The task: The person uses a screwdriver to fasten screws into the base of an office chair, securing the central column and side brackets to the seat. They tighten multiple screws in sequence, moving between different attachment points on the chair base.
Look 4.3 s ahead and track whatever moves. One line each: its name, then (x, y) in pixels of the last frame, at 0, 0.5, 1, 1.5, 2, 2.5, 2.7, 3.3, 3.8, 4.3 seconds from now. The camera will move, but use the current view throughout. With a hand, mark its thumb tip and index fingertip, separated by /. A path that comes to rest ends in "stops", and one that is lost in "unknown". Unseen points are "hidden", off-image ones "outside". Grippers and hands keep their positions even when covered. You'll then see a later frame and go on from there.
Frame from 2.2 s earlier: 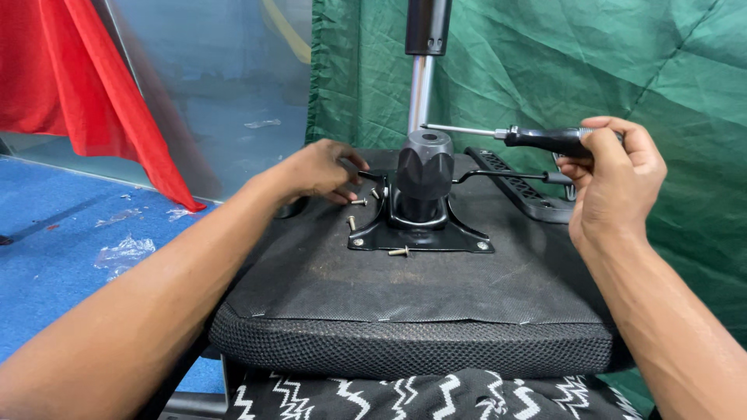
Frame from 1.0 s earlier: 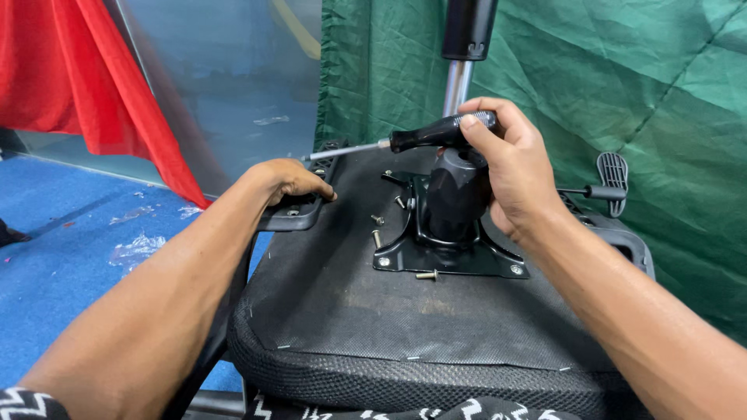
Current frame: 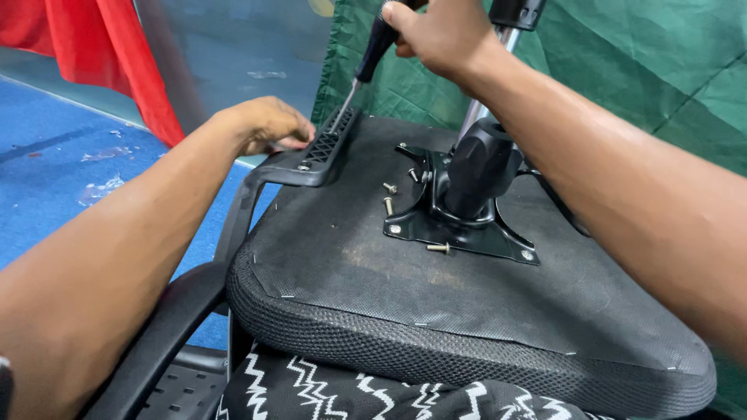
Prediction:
black-handled screwdriver: (369, 64) (353, 62) (351, 57) stops
left hand: (308, 136)/(313, 135) (335, 116)/(345, 110) (335, 113)/(342, 107) (331, 115)/(338, 111) (336, 116)/(338, 113) (338, 114)/(339, 109) (338, 113)/(340, 111) (338, 114)/(338, 110) (336, 115)/(337, 109) (341, 119)/(342, 114)
right hand: (389, 11)/(394, 16) (356, 17)/(366, 31) (356, 12)/(363, 24) (351, 11)/outside (352, 5)/outside (348, 10)/outside (351, 8)/outside (354, 11)/outside (341, 17)/outside (343, 16)/outside

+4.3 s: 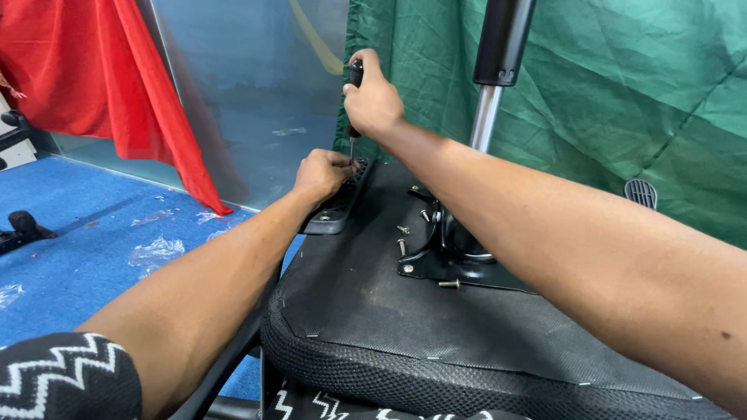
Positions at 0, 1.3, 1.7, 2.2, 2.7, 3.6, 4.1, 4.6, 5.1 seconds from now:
black-handled screwdriver: (354, 117) (336, 131) (350, 106) (337, 102) (329, 117) (331, 119) (336, 118) (337, 116) (341, 115)
left hand: (353, 170)/(354, 165) (325, 173)/(332, 169) (332, 174)/(330, 167) (317, 104)/(327, 102) (330, 79)/(332, 71) (333, 84)/(333, 74) (353, 87)/(330, 80) (345, 84)/(343, 82) (354, 131)/(338, 129)
right hand: (347, 86)/(355, 60) (332, 101)/(337, 107) (343, 100)/(353, 109) (332, 88)/(341, 105) (330, 157)/(325, 153) (336, 162)/(332, 162) (369, 167)/(363, 159) (340, 162)/(335, 158) (333, 164)/(339, 168)

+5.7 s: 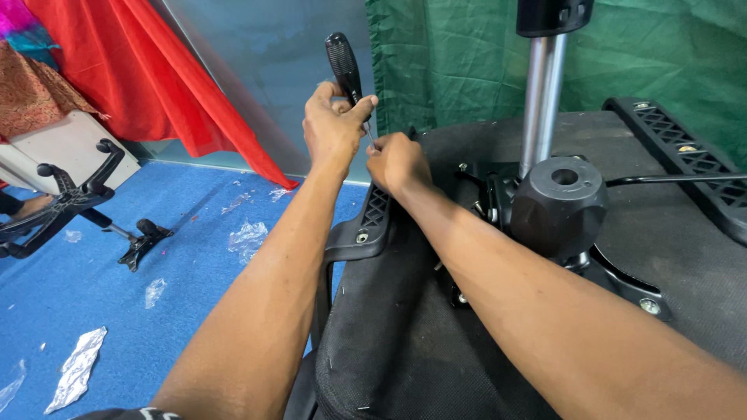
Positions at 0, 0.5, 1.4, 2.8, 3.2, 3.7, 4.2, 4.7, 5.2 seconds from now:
black-handled screwdriver: (355, 96) (372, 100) (361, 104) (344, 103) (360, 110) (340, 98) (344, 98) (351, 92) (354, 88)
left hand: (372, 103)/(353, 101) (372, 103)/(376, 81) (364, 111)/(361, 67) (351, 81)/(328, 56) (372, 95)/(359, 86) (339, 87)/(331, 51) (359, 87)/(333, 72) (357, 77)/(341, 56) (357, 74)/(350, 51)
right hand: (365, 155)/(373, 148) (372, 143)/(376, 154) (367, 142)/(366, 139) (359, 140)/(365, 146) (362, 138)/(374, 124) (353, 120)/(360, 99) (351, 112)/(361, 96) (353, 110)/(356, 87) (352, 100)/(360, 89)

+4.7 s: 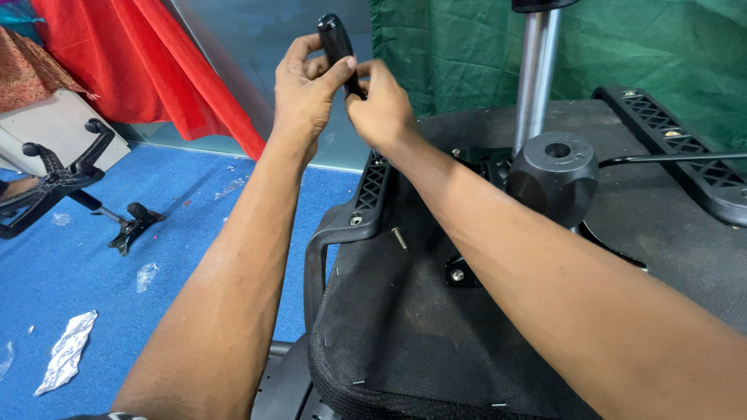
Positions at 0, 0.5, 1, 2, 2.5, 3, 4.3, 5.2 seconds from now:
black-handled screwdriver: (348, 76) (351, 71) (354, 73) (370, 64) (413, 58) (410, 60) (348, 86) (353, 89)
left hand: (355, 60)/(339, 39) (355, 56)/(348, 34) (367, 57)/(353, 51) (360, 75)/(346, 55) (377, 166)/(377, 155) (383, 155)/(370, 146) (370, 147)/(376, 140) (371, 149)/(376, 141)
right hand: (349, 94)/(353, 71) (349, 83)/(357, 73) (340, 93)/(363, 69) (364, 76)/(376, 69) (403, 54)/(415, 45) (399, 62)/(414, 56) (350, 88)/(346, 47) (356, 88)/(350, 51)

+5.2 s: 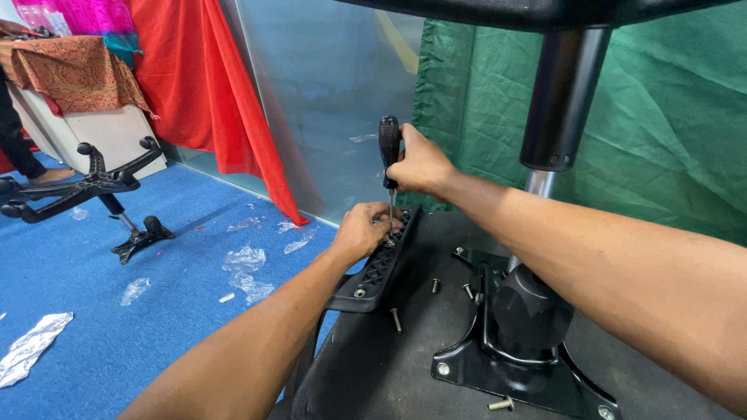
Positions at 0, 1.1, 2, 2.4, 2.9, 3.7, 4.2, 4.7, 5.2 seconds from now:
left hand: (391, 224)/(397, 217) (387, 221)/(390, 220) (386, 207)/(398, 201) (385, 211)/(388, 206) (384, 211)/(391, 211) (386, 202)/(388, 188) (399, 185)/(401, 175) (395, 186)/(395, 175) (396, 187)/(384, 187)
right hand: (393, 173)/(395, 142) (374, 153)/(392, 141) (376, 138)/(377, 128) (372, 147)/(391, 128) (367, 139)/(389, 119) (385, 136)/(395, 128) (391, 138)/(397, 120) (380, 139)/(390, 128) (365, 152)/(382, 132)

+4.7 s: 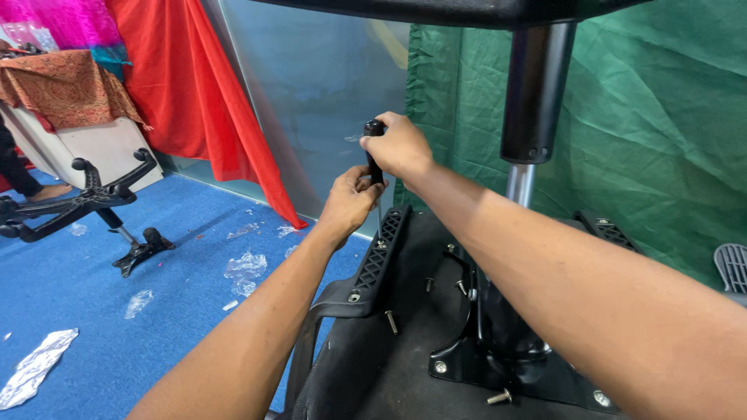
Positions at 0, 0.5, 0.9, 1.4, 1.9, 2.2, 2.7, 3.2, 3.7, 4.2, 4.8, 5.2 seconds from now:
black-handled screwdriver: (376, 173) (368, 174) (375, 167) (379, 166) (378, 171) (379, 171) (376, 173) (375, 172) (371, 172) (375, 175) (382, 160) (396, 151)
left hand: (381, 185)/(382, 174) (383, 186)/(371, 187) (385, 179)/(376, 177) (377, 180)/(381, 172) (390, 192)/(385, 186) (383, 210)/(389, 206) (384, 216)/(384, 212) (384, 222)/(379, 220) (386, 221)/(389, 214) (388, 227)/(372, 225) (379, 231)/(369, 233) (385, 229)/(379, 232)
right hand: (362, 139)/(372, 127) (348, 153)/(364, 131) (363, 146)/(361, 124) (373, 133)/(375, 121) (362, 135)/(369, 118) (364, 135)/(371, 123) (366, 141)/(372, 119) (360, 147)/(383, 120) (360, 156)/(366, 136) (353, 163)/(369, 142) (375, 142)/(390, 121) (390, 125)/(405, 109)

